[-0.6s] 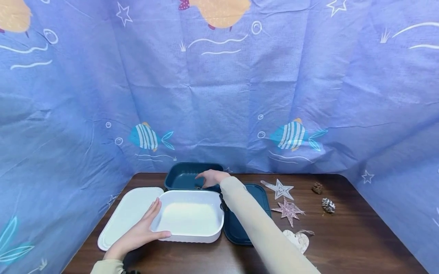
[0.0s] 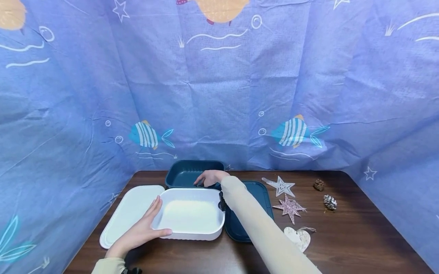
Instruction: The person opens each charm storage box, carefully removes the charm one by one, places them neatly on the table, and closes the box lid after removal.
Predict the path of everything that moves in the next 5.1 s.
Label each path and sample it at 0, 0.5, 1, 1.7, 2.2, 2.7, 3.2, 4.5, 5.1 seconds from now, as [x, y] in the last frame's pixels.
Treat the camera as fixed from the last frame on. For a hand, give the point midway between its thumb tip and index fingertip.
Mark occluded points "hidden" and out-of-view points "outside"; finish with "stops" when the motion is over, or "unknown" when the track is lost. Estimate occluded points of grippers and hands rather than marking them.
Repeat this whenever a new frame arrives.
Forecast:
dark brown pine cone: [200, 183] [201, 182] [202, 178] [208, 161] [227, 146] [254, 139] [292, 143] [345, 183] [351, 209]
right hand: [200, 186] [197, 188] [199, 185] [205, 162] [225, 145] [254, 136] [294, 139] [352, 182] [354, 208]

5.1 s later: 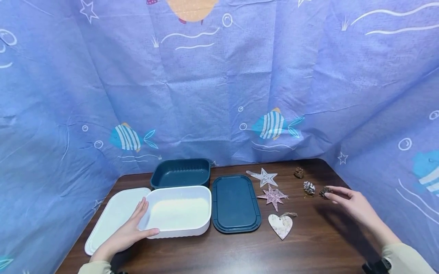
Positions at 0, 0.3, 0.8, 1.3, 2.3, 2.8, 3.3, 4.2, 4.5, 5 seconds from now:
dark brown pine cone: [325, 193] [323, 201] [323, 213] [324, 214] stops
right hand: [329, 192] [327, 202] [327, 212] [328, 212] [334, 204] [322, 166] [276, 154] [241, 172] [240, 177] [239, 179]

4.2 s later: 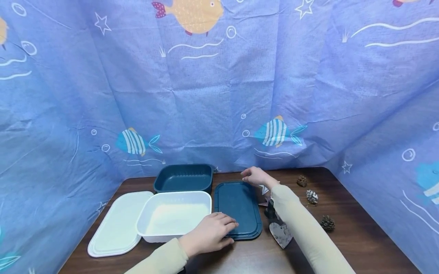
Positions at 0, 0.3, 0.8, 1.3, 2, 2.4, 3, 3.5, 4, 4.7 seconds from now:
dark teal box lid: [237, 209] [238, 210] [237, 209] [237, 210] [238, 208] [240, 201] [238, 178] [224, 158] [203, 141] [183, 147]
left hand: [237, 235] [239, 238] [238, 239] [237, 238] [237, 239] [236, 231] [223, 201] [200, 176] [167, 154] [145, 145]
right hand: [243, 178] [242, 183] [241, 185] [241, 185] [247, 181] [253, 175] [258, 159] [250, 144] [232, 143] [216, 155]

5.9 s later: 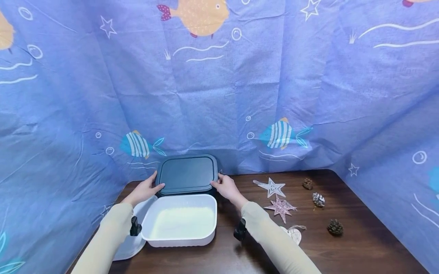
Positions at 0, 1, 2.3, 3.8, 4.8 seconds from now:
dark teal box lid: [187, 174] [187, 181] stops
left hand: [158, 178] [160, 185] [160, 187] [163, 191] [140, 189]
right hand: [214, 178] [213, 182] [214, 183] [216, 189] [213, 173]

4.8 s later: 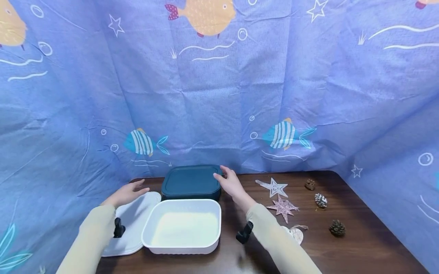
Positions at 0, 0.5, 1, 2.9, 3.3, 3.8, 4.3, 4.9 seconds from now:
white box lid: [132, 223] [132, 223] [131, 223] [125, 223] [118, 217] [119, 201] [152, 187] [178, 196]
left hand: [144, 186] [114, 205] [112, 220] [99, 217] [88, 212] [89, 197] [124, 189] [162, 210]
right hand: [216, 172] [156, 212] outside outside outside [144, 245] [191, 182] [209, 176]

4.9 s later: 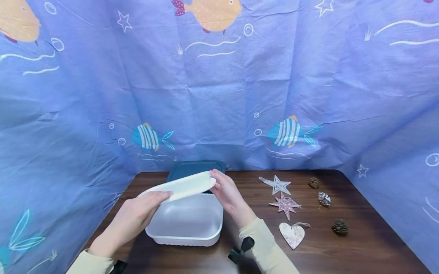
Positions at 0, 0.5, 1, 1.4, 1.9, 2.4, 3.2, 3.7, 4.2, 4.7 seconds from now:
white box lid: [178, 189] [183, 200] [184, 213] [185, 214] [186, 214] stops
white storage box: [185, 221] [185, 221] [185, 221] [185, 221] [185, 221] [185, 221] [186, 236] stops
left hand: [166, 202] [178, 224] [177, 239] [178, 240] [180, 239] [181, 240] [169, 196] stops
right hand: [212, 172] [215, 186] [216, 198] [217, 201] [218, 202] [218, 202] [220, 200] stops

